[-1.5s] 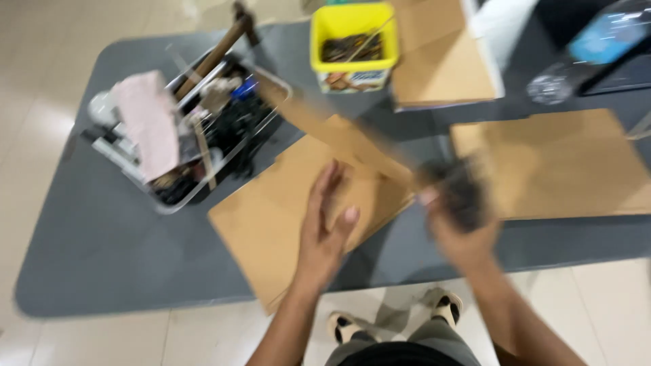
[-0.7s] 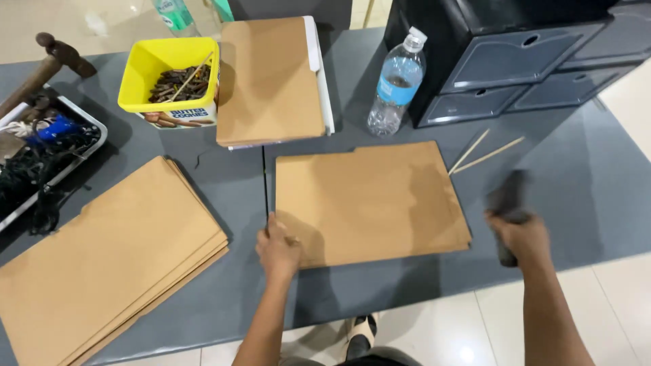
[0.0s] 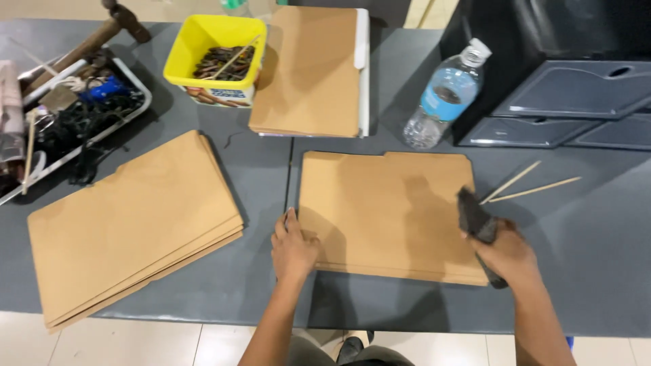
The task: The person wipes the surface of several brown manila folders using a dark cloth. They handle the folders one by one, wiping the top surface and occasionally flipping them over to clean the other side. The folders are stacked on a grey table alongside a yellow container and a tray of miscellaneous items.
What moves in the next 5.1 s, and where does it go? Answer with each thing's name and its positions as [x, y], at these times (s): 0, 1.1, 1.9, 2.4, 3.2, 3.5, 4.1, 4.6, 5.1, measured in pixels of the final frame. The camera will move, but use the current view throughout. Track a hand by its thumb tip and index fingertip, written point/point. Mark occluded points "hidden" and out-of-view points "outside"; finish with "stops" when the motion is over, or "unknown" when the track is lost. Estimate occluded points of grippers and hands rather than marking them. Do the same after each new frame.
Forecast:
dark grey cloth: [478, 226] [197, 149] [74, 222] [201, 157] [176, 224] [257, 183] [276, 175] [80, 221] [60, 257]
brown manila folder: [392, 216] [438, 198] stops
brown manila folder: [132, 224] [132, 224] [132, 224] [132, 224] [140, 204] [193, 72] [142, 222] [57, 183] [157, 211]
left hand: [314, 238]/[290, 210] [106, 271]/[63, 265] [100, 276]/[67, 268] [96, 277]/[62, 265] [74, 274]/[94, 248] [112, 267]/[109, 247] [101, 298]/[63, 277] [33, 288]/outside [93, 272]/[103, 264]
right hand: [464, 237]/[495, 221] [193, 164]/[204, 139] [91, 239]/[87, 211] [198, 188]/[204, 164] [196, 240]/[178, 216] [248, 145]/[258, 136] [257, 172]/[270, 160] [98, 232]/[71, 205] [79, 281]/[66, 239]

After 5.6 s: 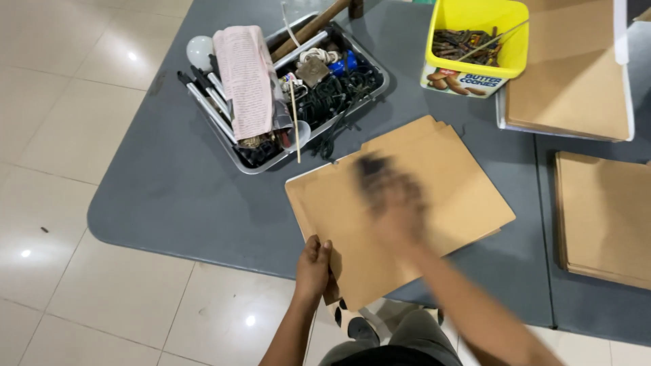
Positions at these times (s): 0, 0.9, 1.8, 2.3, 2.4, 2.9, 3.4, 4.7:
dark grey cloth: [374, 175] [501, 235] outside outside outside outside [616, 229] [356, 173]
brown manila folder: [402, 208] [427, 262] [623, 225] [603, 219] [601, 222] [596, 216] [588, 205] [588, 205]
left hand: [328, 241]/[332, 243] [366, 207]/[368, 208] [554, 231]/[538, 226] [567, 236]/[548, 220] [564, 234]/[539, 216] [575, 238]/[533, 205] [589, 247]/[577, 216] [331, 243]/[303, 231]
right hand: [373, 206]/[388, 173] [502, 241]/[501, 212] outside outside outside outside [614, 254]/[620, 224] [344, 220]/[338, 190]

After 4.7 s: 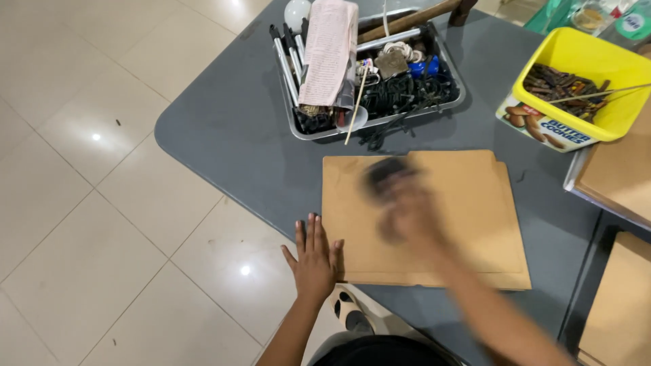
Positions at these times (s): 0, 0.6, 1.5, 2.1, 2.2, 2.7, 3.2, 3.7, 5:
dark grey cloth: [388, 183] [390, 212] [473, 235] [527, 229] [559, 181] [432, 182] [392, 197] [401, 242] outside
brown manila folder: [422, 219] [422, 219] [417, 224] [448, 221] [434, 205] [412, 217] [416, 220] [406, 216] [615, 315]
left hand: [338, 240]/[317, 219] [338, 242]/[321, 219] [340, 253]/[317, 223] [360, 241]/[370, 218] [356, 230]/[353, 227] [338, 233]/[336, 228] [340, 240]/[341, 242] [337, 241]/[338, 230] [579, 284]/[562, 261]
right hand: [359, 223]/[364, 193] [397, 247]/[390, 214] [483, 252]/[488, 227] [548, 248]/[540, 211] [546, 208]/[553, 170] [401, 225]/[411, 208] [392, 233]/[397, 210] [400, 282]/[399, 261] outside

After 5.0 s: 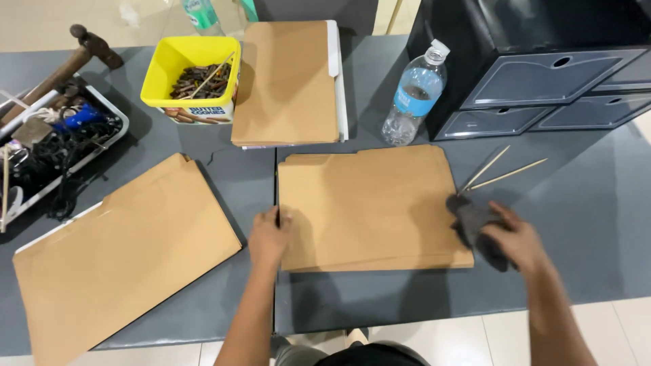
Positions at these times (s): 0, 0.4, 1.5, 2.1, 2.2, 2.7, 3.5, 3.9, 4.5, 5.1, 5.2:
dark grey cloth: [477, 228] [468, 235] [104, 250] [178, 180] [110, 226] [179, 178] [144, 238] [118, 246] [93, 288] [148, 216] [116, 260]
brown manila folder: [374, 208] [371, 213] [387, 185] stops
brown manila folder: [122, 254] [122, 254] [122, 254] [122, 254] [122, 254] [122, 254] [86, 254] [126, 232] [129, 256] [152, 244] [157, 243]
left hand: [288, 216]/[275, 207] [301, 223]/[280, 202] [115, 296]/[93, 281] [95, 302]/[58, 296] [99, 300]/[64, 292] [92, 300]/[59, 298] [70, 309]/[37, 306] [41, 339]/outside [99, 309]/[85, 296] [118, 300]/[99, 294] [122, 298]/[99, 296]
right hand: [483, 231]/[488, 208] [467, 236]/[473, 208] [165, 282]/[146, 233] [184, 215]/[181, 182] [126, 260]/[117, 228] [189, 205]/[186, 173] [175, 284]/[155, 249] [186, 253]/[145, 239] [145, 302]/[126, 268] [156, 247]/[151, 209] [138, 289]/[133, 254]

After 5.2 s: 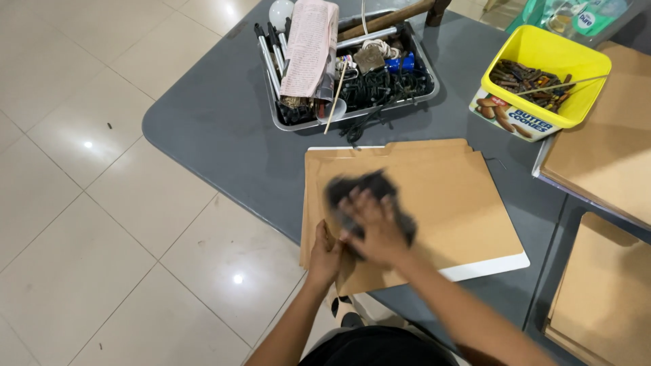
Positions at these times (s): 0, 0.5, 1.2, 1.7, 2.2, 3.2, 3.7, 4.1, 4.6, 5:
dark grey cloth: [366, 205] [472, 202] outside outside outside outside outside outside outside outside
brown manila folder: [419, 219] [411, 221] outside outside outside outside outside outside [637, 266] [637, 266]
stack of brown manila folders: [605, 293] [605, 293] [605, 293] [605, 293] [605, 293] outside outside outside [633, 266] [633, 266]
left hand: [344, 234]/[324, 219] [343, 238]/[326, 220] [455, 276]/[480, 279] [551, 270]/[569, 259] [563, 292]/[529, 252] [599, 307]/[565, 269] [576, 289]/[544, 258] [556, 296]/[527, 249] [586, 332]/[585, 296] outside
right hand: [353, 233]/[362, 202] [439, 208]/[462, 181] outside outside outside outside outside outside outside outside

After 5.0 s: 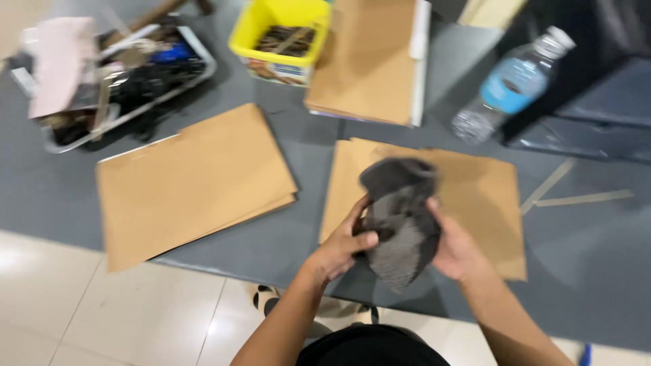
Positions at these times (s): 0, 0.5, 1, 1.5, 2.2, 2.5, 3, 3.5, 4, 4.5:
dark grey cloth: [401, 220] [215, 192] [203, 190] [147, 187] [126, 148] [143, 170] [163, 160] [144, 163] [108, 105] [208, 162]
left hand: [381, 249]/[379, 195] [186, 207]/[179, 191] [190, 214]/[179, 201] [169, 213]/[150, 167] [72, 165]/[12, 117] [144, 186]/[140, 151] [130, 186]/[120, 170] [135, 176]/[140, 150] [80, 119]/[73, 94] [184, 226]/[187, 214]
right hand: [440, 202]/[409, 203] [253, 185]/[248, 173] [245, 189]/[237, 149] [191, 191]/[175, 178] [164, 161]/[165, 148] [169, 176]/[164, 156] [239, 187]/[223, 174] [190, 189]/[177, 146] [204, 91]/[178, 64] [266, 212]/[260, 201]

